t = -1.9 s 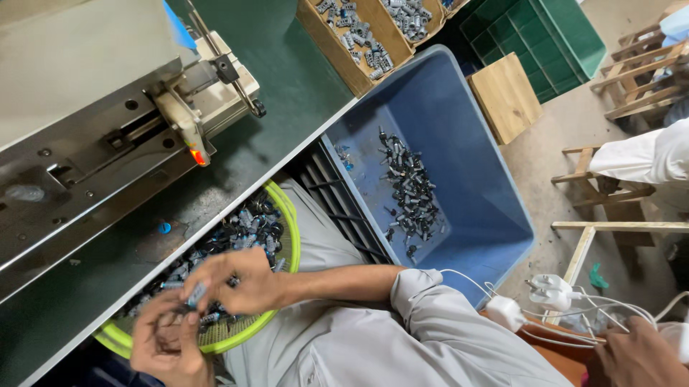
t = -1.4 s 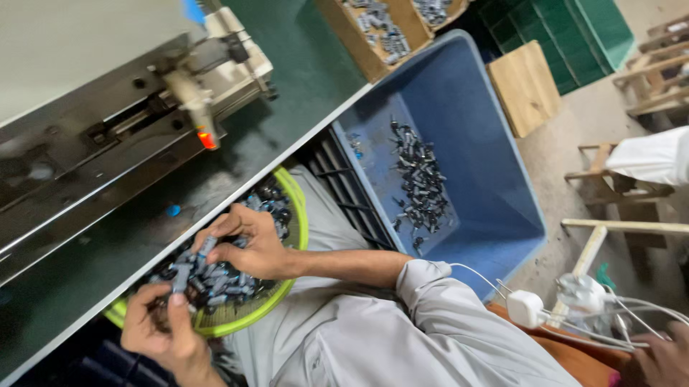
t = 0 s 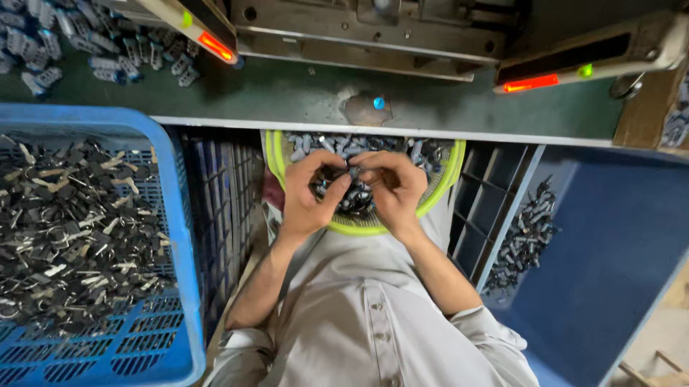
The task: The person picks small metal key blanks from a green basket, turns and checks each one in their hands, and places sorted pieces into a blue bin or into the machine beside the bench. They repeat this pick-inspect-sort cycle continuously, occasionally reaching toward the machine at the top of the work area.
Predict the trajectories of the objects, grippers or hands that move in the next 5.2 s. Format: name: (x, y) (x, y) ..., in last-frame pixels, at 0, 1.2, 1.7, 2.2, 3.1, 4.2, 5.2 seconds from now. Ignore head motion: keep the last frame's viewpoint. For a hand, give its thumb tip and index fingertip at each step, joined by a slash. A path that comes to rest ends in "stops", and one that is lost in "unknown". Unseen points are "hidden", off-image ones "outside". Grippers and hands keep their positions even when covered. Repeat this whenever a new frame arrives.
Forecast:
grey plastic piece with blue tip: (356, 172) (416, 160) hidden hidden hidden hidden hidden
grey plastic piece with blue tip: hidden hidden (365, 163) (337, 176) (360, 186) outside hidden
grey plastic piece with blue tip: hidden hidden hidden hidden hidden (325, 195) (375, 165)
left hand: (347, 177)/(340, 169) (359, 179)/(364, 163) (371, 168)/(368, 152) (351, 179)/(347, 168) (346, 188)/(349, 180) (317, 197)/(300, 182) (283, 245)/(256, 225)
right hand: (363, 168)/(365, 156) (408, 163)/(427, 143) (418, 27)/(416, 35) unknown

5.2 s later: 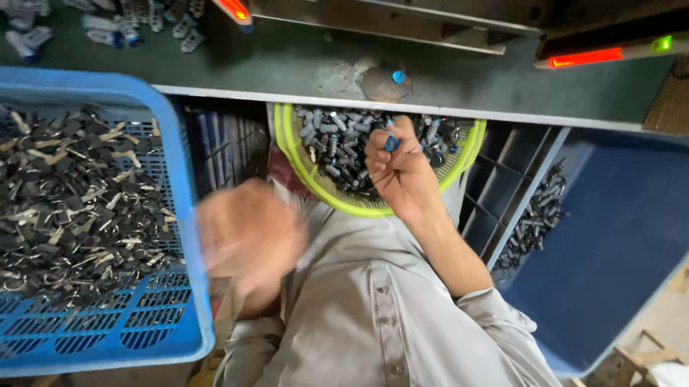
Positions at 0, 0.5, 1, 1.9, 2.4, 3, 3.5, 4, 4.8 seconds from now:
left hand: (302, 226)/(274, 205) (363, 181)/(372, 166) (378, 134)/(390, 124) (257, 210)/(225, 197) (409, 151)/(408, 127) (382, 170)/(399, 165) (378, 166)/(386, 146) (370, 184)/(377, 179) (318, 176)/(341, 178)
right hand: (388, 148)/(403, 135) (437, 37)/(464, 32) unknown

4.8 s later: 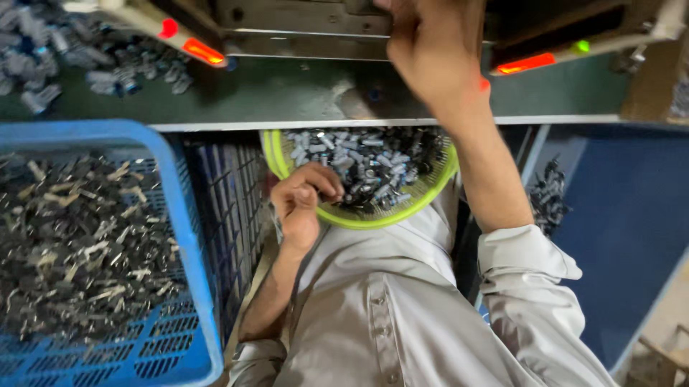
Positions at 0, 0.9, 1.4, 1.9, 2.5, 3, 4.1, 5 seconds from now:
grey plastic piece with blue tip: hidden hidden hidden hidden (380, 174) (375, 161) hidden hidden
left hand: (305, 194)/(330, 194) (337, 179)/(348, 166) (350, 181)/(344, 167) (384, 150)/(393, 134) (363, 192)/(384, 181) (361, 171)/(356, 162) (311, 177)/(326, 184) (314, 196)/(317, 182)

